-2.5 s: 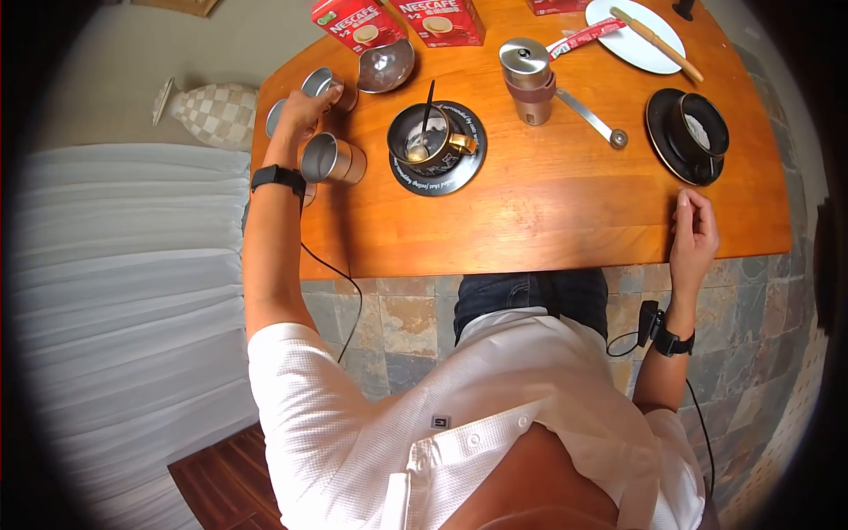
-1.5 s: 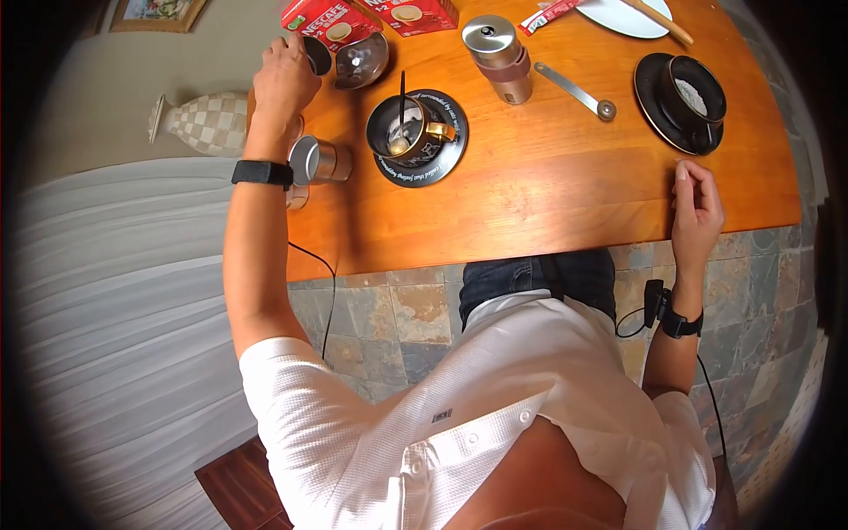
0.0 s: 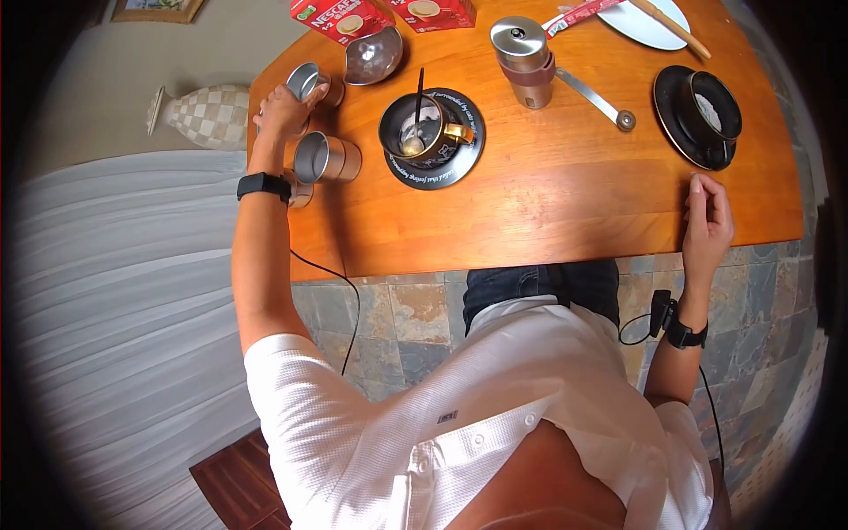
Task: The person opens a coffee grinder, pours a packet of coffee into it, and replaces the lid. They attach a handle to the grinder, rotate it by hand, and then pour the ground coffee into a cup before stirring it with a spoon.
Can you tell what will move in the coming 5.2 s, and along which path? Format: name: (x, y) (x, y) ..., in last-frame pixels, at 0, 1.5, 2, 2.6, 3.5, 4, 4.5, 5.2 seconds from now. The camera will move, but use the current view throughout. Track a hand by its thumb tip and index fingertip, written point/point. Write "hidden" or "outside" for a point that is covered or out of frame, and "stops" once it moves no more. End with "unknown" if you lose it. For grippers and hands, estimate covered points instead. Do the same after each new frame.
small steel camping cup: hidden (236, 126) (275, 71) (307, 64) (315, 49) (318, 49) (316, 51) (235, 113)
left hand: (325, 91)/(289, 94) (236, 125)/(231, 124) (286, 71)/(267, 67) (320, 61)/(286, 58) (327, 65)/(296, 32) (320, 64)/(303, 32) (314, 64)/(302, 34) (246, 107)/(222, 115)

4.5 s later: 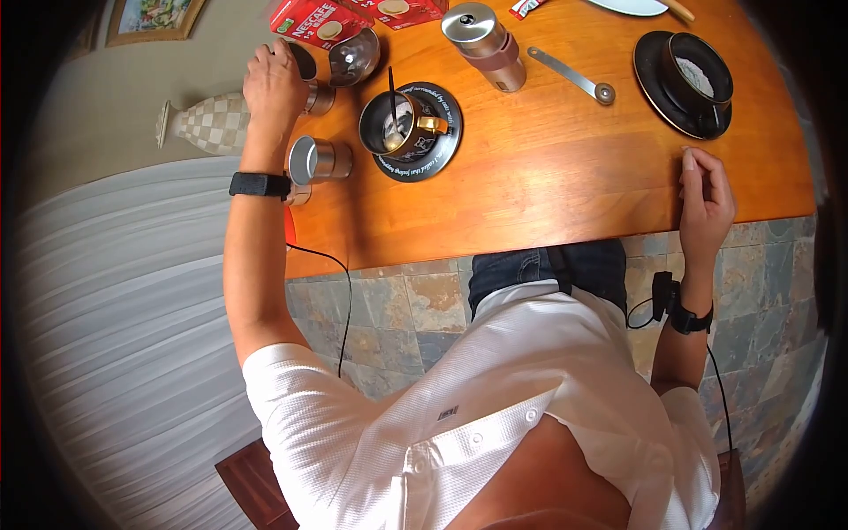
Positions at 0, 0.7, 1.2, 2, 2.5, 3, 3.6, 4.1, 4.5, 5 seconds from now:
small steel camping cup: (295, 62) (233, 124) (272, 126) stops
wooden-handled brush: (677, 9) (677, 9) (677, 9) (677, 9) (677, 9) (677, 9) (677, 9) (677, 9) outside outside
left hand: (297, 74)/(281, 48) (241, 119)/(221, 128) (279, 126)/(271, 135) (220, 133)/(201, 125) (336, 209)/(339, 215) (336, 217)/(332, 206) (347, 211)/(341, 199) (347, 212)/(343, 202) (332, 229)/(340, 222) (597, 206)/(606, 190)
right hand: (687, 158)/(687, 154) (686, 153)/(683, 146) (686, 150)/(684, 146) (682, 150)/(679, 147) (680, 148)/(679, 147) (681, 143)/(678, 144) (681, 143)/(683, 143) (751, 86)/(745, 82) (678, 9)/(685, 13) unknown

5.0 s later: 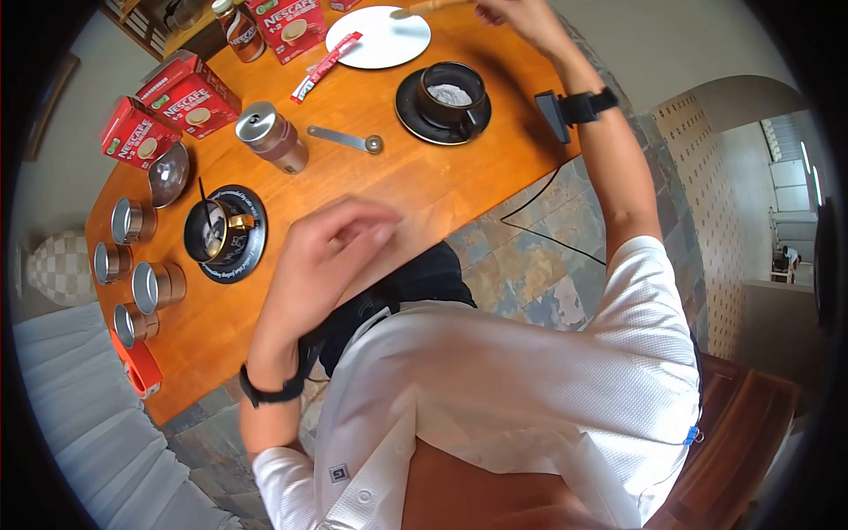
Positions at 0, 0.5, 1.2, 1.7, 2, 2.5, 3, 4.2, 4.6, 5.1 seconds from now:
wooden-handled brush: (435, 5) (500, 44) (476, 62) (472, 58) (473, 61) (463, 71) (488, 65) (463, 51) (396, 31) (157, 263)
left hand: (376, 230)/(382, 216) (473, 148)/(460, 130) (479, 130)/(471, 150) (478, 130)/(472, 146) (476, 130)/(470, 146) (476, 131)/(471, 147) (476, 130)/(468, 147) (476, 132)/(466, 147) (304, 238)/(303, 222) (224, 257)/(171, 232)
right hand: outside (520, 16)/(523, 14) (489, 57)/(491, 42) (475, 56)/(483, 43) (477, 48)/(487, 38) (467, 72)/(472, 54) (490, 44)/(513, 41) (463, 22)/(479, 16) outside (121, 260)/(131, 239)

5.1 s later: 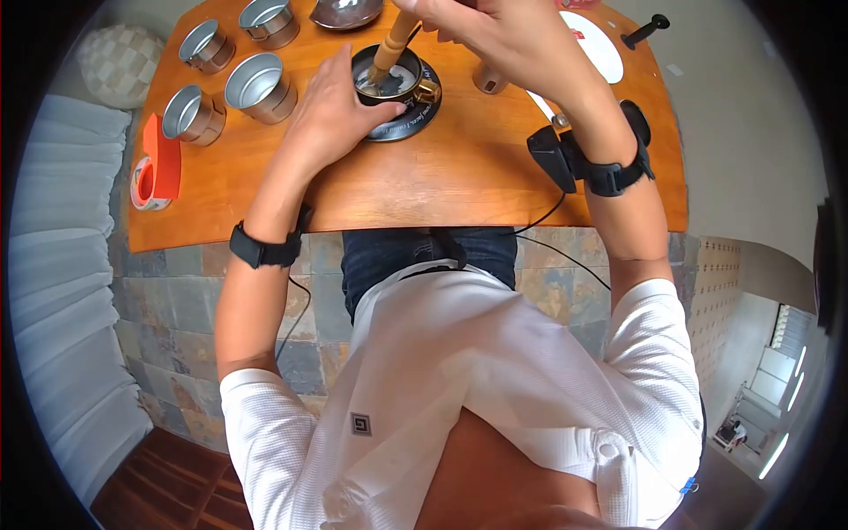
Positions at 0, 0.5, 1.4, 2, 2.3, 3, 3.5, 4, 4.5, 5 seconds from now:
wooden-handled brush: (396, 40) (381, 46) outside (630, 63) (610, 65) stops
black cup with gold handle: (388, 82) (388, 82) (388, 82) (388, 82) (388, 82) (388, 82) (386, 80) (388, 51) outside outside
black and gold spoon: (411, 60) (411, 60) (411, 60) (411, 60) (411, 60) (411, 60) (373, 62) hidden hidden hidden
left hand: (396, 106)/(345, 46) (395, 100)/(360, 56) (401, 99)/(364, 51) (377, 101)/(339, 53) (379, 104)/(347, 60) (417, 52)/(399, 36) (384, 28)/(372, 35) (372, 11)/(363, 9) outside outside
right hand: outside outside outside (658, 85)/(652, 83) (632, 82)/(629, 88) (511, 106)/(513, 86) (420, 94)/(429, 111) (414, 54)/(421, 84) outside outside

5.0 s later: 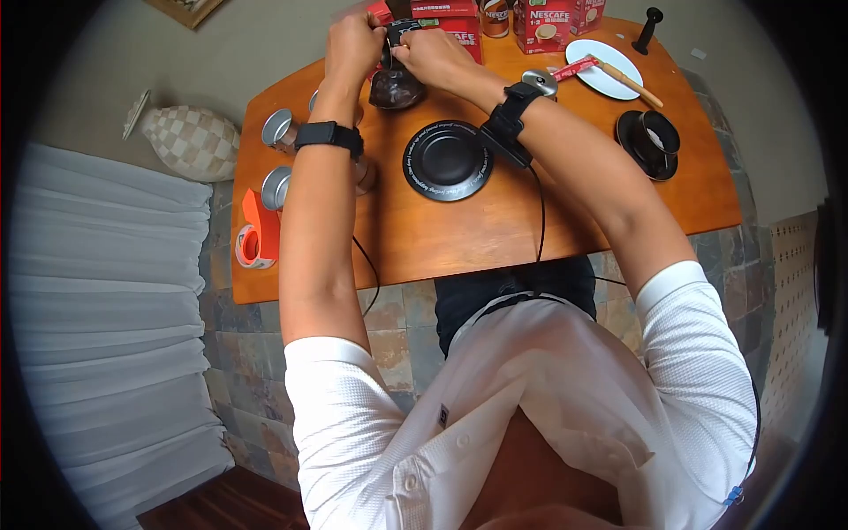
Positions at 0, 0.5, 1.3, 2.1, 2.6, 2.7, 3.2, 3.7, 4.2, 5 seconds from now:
black cup with gold handle: (401, 36) (403, 44) (426, 136) (444, 149) stops
plain black cup: (655, 138) (655, 138) (655, 138) (655, 138) (655, 138) (655, 138) (657, 137) (679, 148) (433, 87) (394, 58)
left hand: (378, 28)/(373, 28) (382, 45)/(378, 46) (439, 83)/(430, 83) (396, 128)/(396, 130) (386, 143)/(383, 138) (382, 148)/(375, 139) (386, 217)/(388, 208) (385, 229)/(386, 224) (394, 232)/(394, 227) (395, 231)/(395, 228)
right hand: (391, 49)/(405, 50) (400, 63)/(414, 61) (447, 118)/(463, 138) (476, 149)/(481, 167) (640, 126)/(636, 131) (675, 141)/(674, 148) (672, 158)/(660, 170) (710, 173)/(697, 191) (484, 79)/(494, 115) (390, 50)/(412, 63)

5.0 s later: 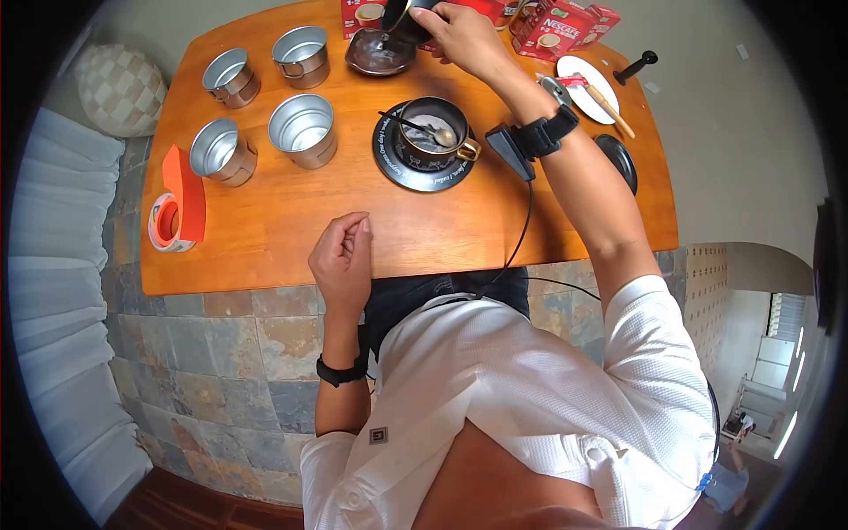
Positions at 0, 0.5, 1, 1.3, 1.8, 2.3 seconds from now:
plain black cup: (408, 17) (415, 20) (416, 21) (417, 24) (416, 26) (624, 95)
right hand: (417, 7)/(428, 29) (416, 17)/(432, 20) (402, 30)/(423, 24) (403, 33)/(423, 26) (412, 26)/(429, 31) (694, 144)/(670, 170)

